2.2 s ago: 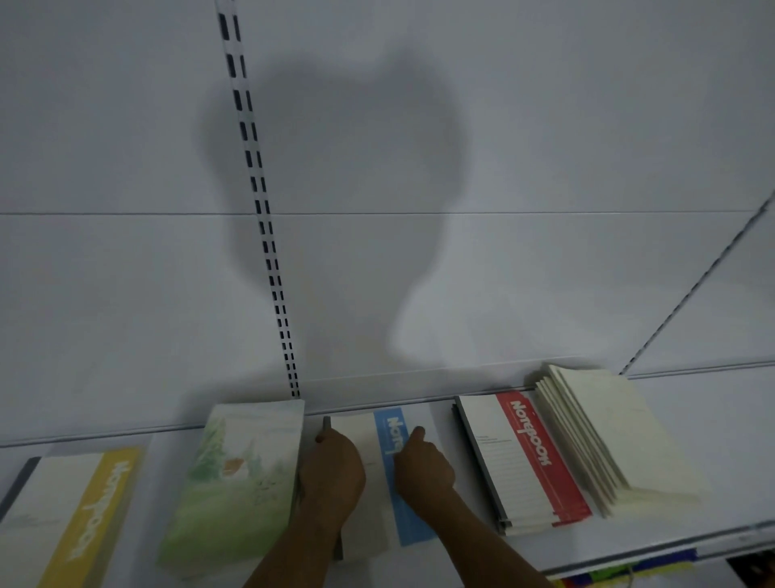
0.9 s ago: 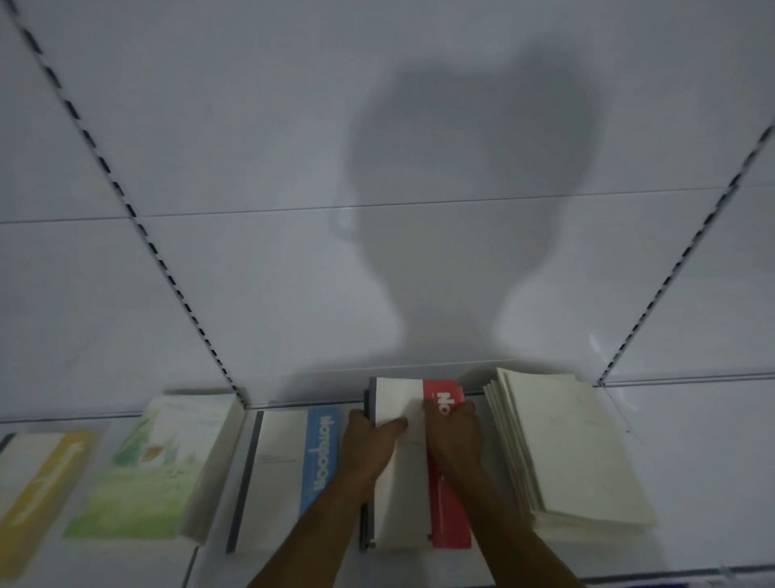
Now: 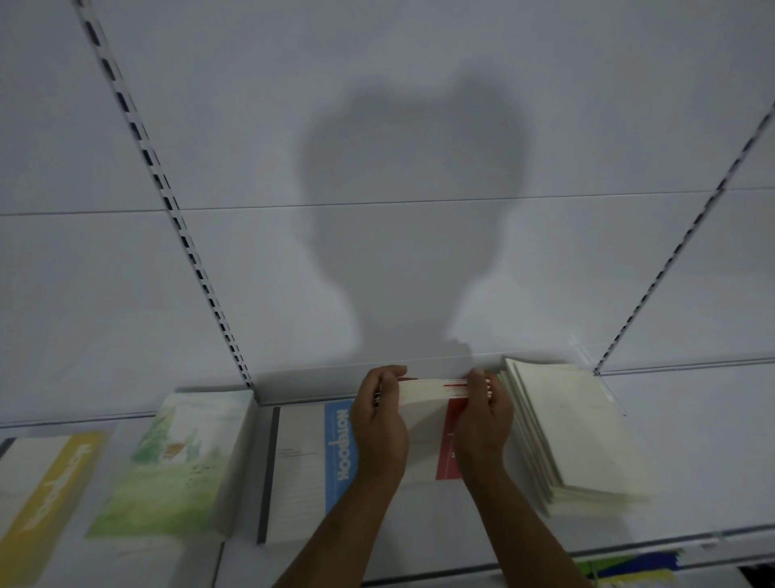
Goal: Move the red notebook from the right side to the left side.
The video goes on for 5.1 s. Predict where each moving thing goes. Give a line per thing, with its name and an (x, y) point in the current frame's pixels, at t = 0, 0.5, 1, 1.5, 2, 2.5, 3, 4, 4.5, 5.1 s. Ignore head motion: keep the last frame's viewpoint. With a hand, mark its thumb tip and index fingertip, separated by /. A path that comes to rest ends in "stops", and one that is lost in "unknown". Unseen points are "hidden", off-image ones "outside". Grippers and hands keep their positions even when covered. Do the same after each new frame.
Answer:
red-striped notebook stack: (429, 430) (437, 433) (437, 432) (436, 432) (433, 426) (433, 424) (429, 418) (429, 423) (431, 461) (424, 460)
left hand: (388, 376)/(405, 371) (388, 372)/(408, 359) (393, 382)/(412, 376) (403, 371)/(421, 367) (389, 373)/(407, 356) (392, 379)/(416, 374) (382, 372)/(405, 383) (369, 414)/(402, 408) (392, 428)/(381, 441) (413, 450)/(390, 443)
right hand: (476, 368)/(458, 382) (491, 372)/(464, 380) (485, 375)/(467, 390) (488, 373)/(465, 385) (481, 370)/(455, 381) (476, 371)/(454, 387) (471, 367)/(457, 386) (481, 421)/(444, 428) (467, 442)/(474, 457) (454, 439)/(470, 448)

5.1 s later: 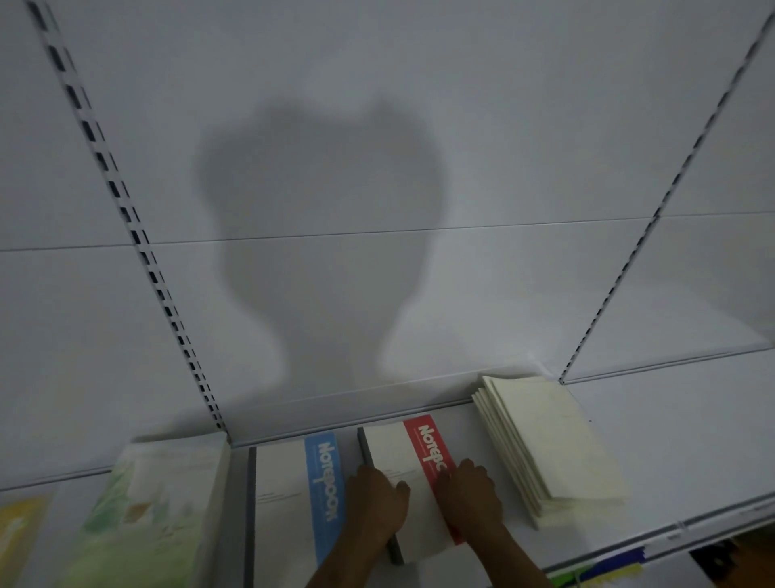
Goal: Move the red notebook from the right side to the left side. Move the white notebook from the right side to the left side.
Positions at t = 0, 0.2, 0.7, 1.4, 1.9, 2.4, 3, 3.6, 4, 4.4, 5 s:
cream-white notebook stack: (549, 445) (549, 445) (549, 445) (552, 441) (539, 449) (531, 450) (534, 455) (554, 430) (556, 424) (555, 426) (569, 428)
left hand: (404, 478)/(378, 473) (410, 476)/(363, 460) (410, 451)/(362, 430) (523, 408)/(493, 407) (535, 404)/(485, 422) (551, 392)/(533, 424) (549, 411)/(540, 428) (569, 401)/(540, 388) (573, 416)/(525, 389) (583, 441)/(524, 393) (613, 428)/(551, 371)
right hand: (443, 462)/(457, 470) (434, 462)/(454, 465) (425, 445)/(444, 431) (573, 379)/(566, 371) (583, 402)/(581, 415) (575, 397)/(568, 414) (567, 401)/(568, 418) (605, 382)/(592, 366) (619, 397)/(601, 357) (634, 397)/(599, 363) (630, 386)/(604, 371)

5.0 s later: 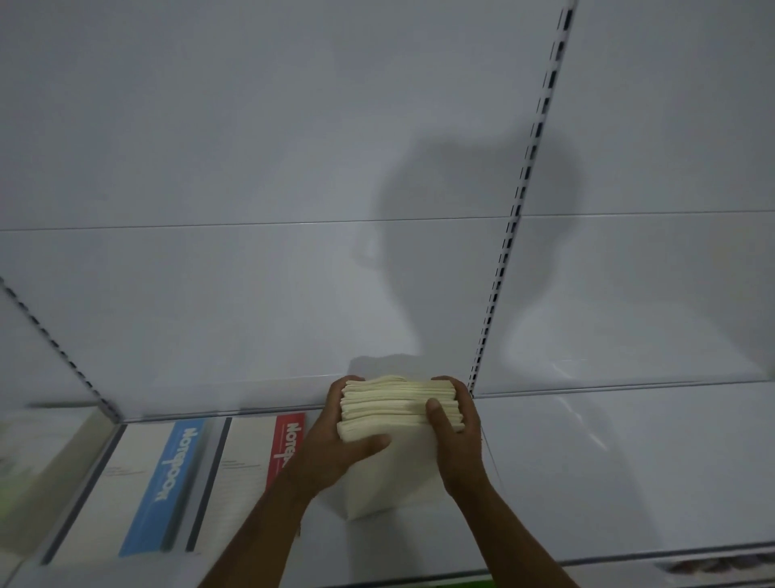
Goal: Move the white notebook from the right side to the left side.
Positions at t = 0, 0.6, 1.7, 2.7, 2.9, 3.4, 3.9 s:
cream-white notebook stack: (397, 441) (405, 436) (411, 430) (414, 421) stops
left hand: (395, 444)/(369, 378) (334, 388)/(368, 373) (345, 387)/(386, 391) (351, 390)/(384, 390) (341, 394)/(382, 388) (380, 393)/(386, 401) (371, 409)/(394, 414)
right hand: (429, 401)/(429, 383) (476, 388)/(437, 382) (465, 401)/(437, 397) (473, 399)/(445, 398) (470, 394)/(447, 394) (464, 406)/(437, 398) (462, 401)/(437, 399)

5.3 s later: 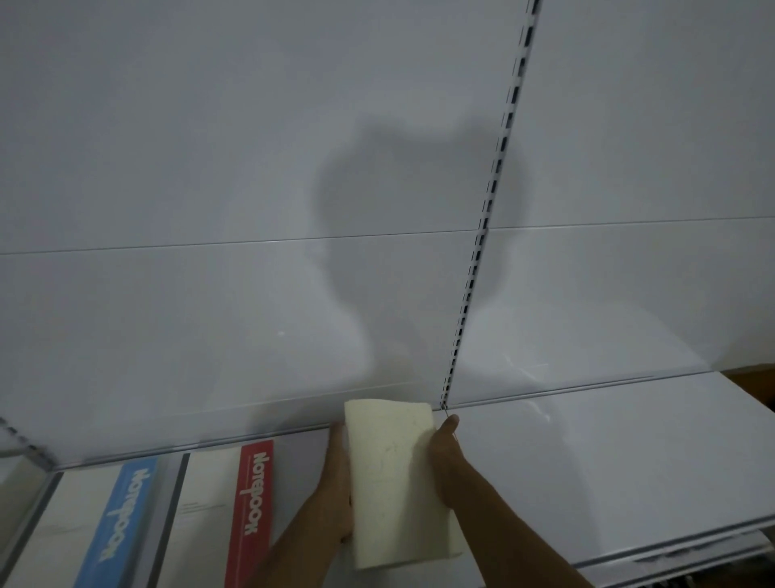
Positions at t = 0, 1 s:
left hand: (340, 418)/(384, 454) (374, 431)/(349, 467)
right hand: (455, 414)/(443, 439) (410, 437)/(426, 453)

